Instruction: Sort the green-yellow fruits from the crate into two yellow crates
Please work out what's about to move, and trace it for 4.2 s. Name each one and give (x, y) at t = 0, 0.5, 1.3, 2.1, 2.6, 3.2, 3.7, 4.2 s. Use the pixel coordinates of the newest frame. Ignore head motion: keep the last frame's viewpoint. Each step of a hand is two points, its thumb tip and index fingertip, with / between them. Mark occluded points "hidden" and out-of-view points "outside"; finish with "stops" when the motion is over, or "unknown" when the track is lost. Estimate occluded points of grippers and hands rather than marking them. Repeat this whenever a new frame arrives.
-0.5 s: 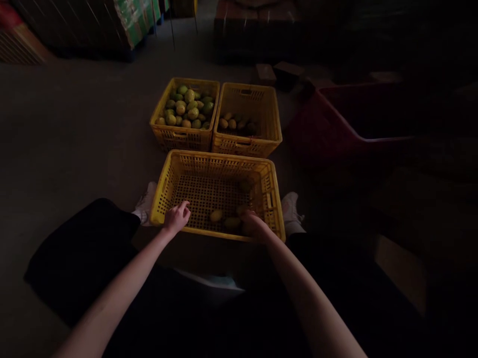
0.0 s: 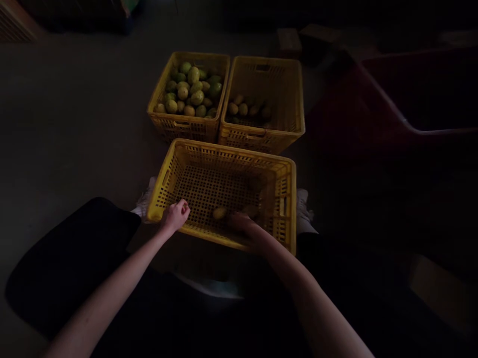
large pale green fruit: (235, 220) (231, 205) (343, 193) (336, 281) hidden hidden (259, 185) hidden
glossy yellow-green fruit: hidden hidden hidden (251, 169) (211, 169) (208, 182) (205, 179) (188, 184)
left hand: (187, 207)/(188, 207) (190, 211)/(188, 213) (196, 198)/(193, 197) (251, 185)/(247, 163) (209, 144)/(220, 151) (208, 147)/(219, 162) (210, 150)/(221, 163) (192, 146)/(199, 159)
right hand: (225, 220)/(226, 214) (231, 203)/(234, 196) (327, 180)/(311, 182) (270, 182)/(257, 186) (262, 171)/(242, 166) (280, 166)/(247, 170) (262, 161)/(257, 153) (230, 199)/(231, 166)

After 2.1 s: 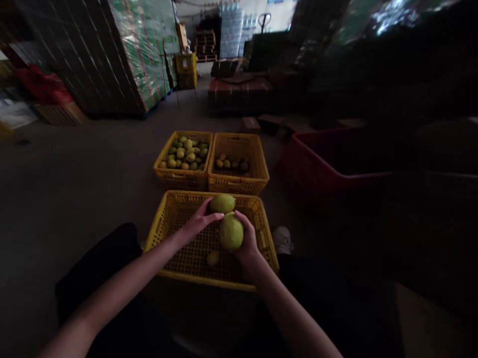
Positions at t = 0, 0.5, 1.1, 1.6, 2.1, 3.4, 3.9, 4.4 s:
large pale green fruit: (231, 233) (221, 226) (212, 213) (214, 199) (207, 210) (224, 207) (221, 214) (224, 213)
glossy yellow-green fruit: (223, 204) (196, 203) (192, 210) (190, 209) (179, 210) (198, 206) (196, 205) (193, 202)
left hand: (223, 214)/(221, 200) (193, 187)/(201, 192) (192, 189)/(199, 197) (194, 191)/(200, 198) (183, 188)/(186, 195) (189, 196)/(194, 195) (191, 194)/(200, 197) (187, 194)/(194, 188)
right hand: (234, 212)/(227, 215) (221, 201)/(212, 200) (231, 198)/(215, 202) (225, 197)/(222, 192) (205, 220)/(208, 201) (234, 198)/(229, 196) (229, 200)/(223, 203) (233, 203)/(228, 203)

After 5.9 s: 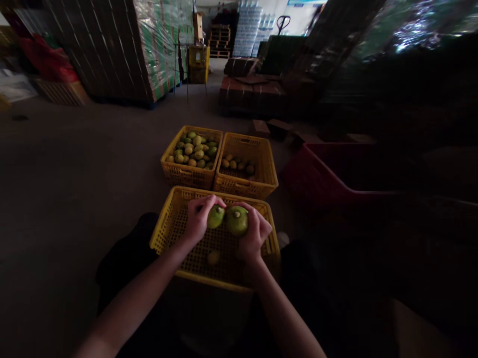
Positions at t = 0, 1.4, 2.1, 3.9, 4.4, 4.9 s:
glossy yellow-green fruit: (215, 216) (209, 198) (203, 208) (190, 207) (185, 208) (184, 200)
left hand: (214, 194)/(224, 207) (201, 192)/(211, 191) (201, 195)/(206, 193) (181, 197)/(192, 194) (179, 197)/(189, 201) (190, 196)/(184, 188)
right hand: (251, 209)/(235, 207) (243, 202)/(237, 204) (247, 207)/(234, 208) (243, 209)/(238, 208) (236, 208)/(229, 209) (234, 215)/(241, 207)

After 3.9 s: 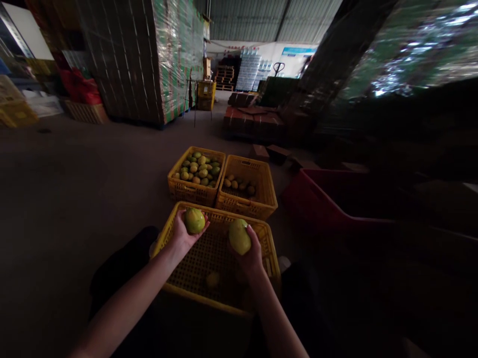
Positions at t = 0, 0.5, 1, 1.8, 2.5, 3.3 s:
glossy yellow-green fruit: (194, 221) (190, 221) (190, 213) (214, 224) (215, 219) (207, 220)
left hand: (187, 211)/(197, 209) (185, 211)/(194, 215) (196, 210)/(191, 203) (216, 238)/(213, 213) (208, 212)/(219, 208) (200, 206)/(213, 208)
right hand: (243, 226)/(239, 226) (237, 225)/(230, 226) (235, 230)/(241, 224) (227, 238)/(245, 219) (252, 232)/(243, 228) (250, 229)/(238, 226)

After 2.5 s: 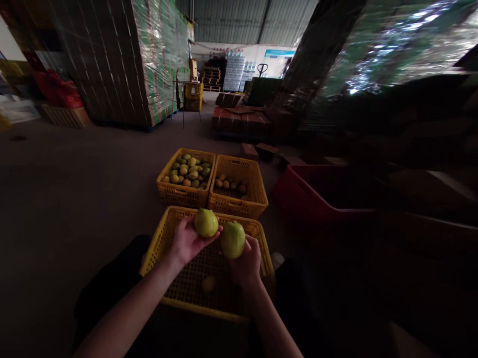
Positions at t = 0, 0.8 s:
left hand: (197, 216)/(209, 211) (188, 211)/(202, 212)

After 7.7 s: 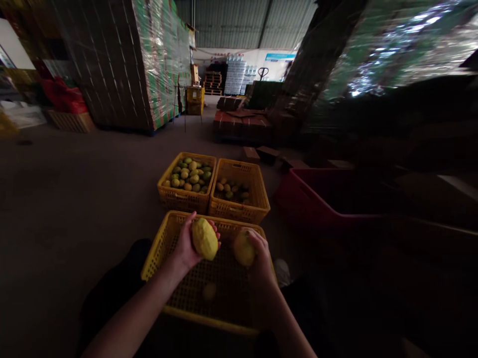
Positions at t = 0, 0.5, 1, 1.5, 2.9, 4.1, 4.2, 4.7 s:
oblong yellow fruit: (205, 239) (212, 246) (213, 248) (204, 229) (191, 229) (190, 225) (191, 227) (186, 225)
plump yellow fruit: (244, 248) (231, 258) (231, 261) (236, 251) (220, 250) (221, 247) (216, 249) (210, 269)
left hand: (199, 211)/(214, 226) (212, 229)/(220, 244) (214, 231)/(222, 245) (194, 212)/(205, 218) (184, 221)/(189, 214) (180, 220)/(187, 216) (181, 221)/(187, 216) (180, 220)/(183, 213)
right hand: (246, 234)/(237, 234) (224, 256)/(226, 246) (224, 259)/(226, 246) (232, 240)/(239, 240) (223, 241)/(222, 240) (226, 242)/(228, 237) (220, 246)/(224, 239) (207, 272)/(205, 235)

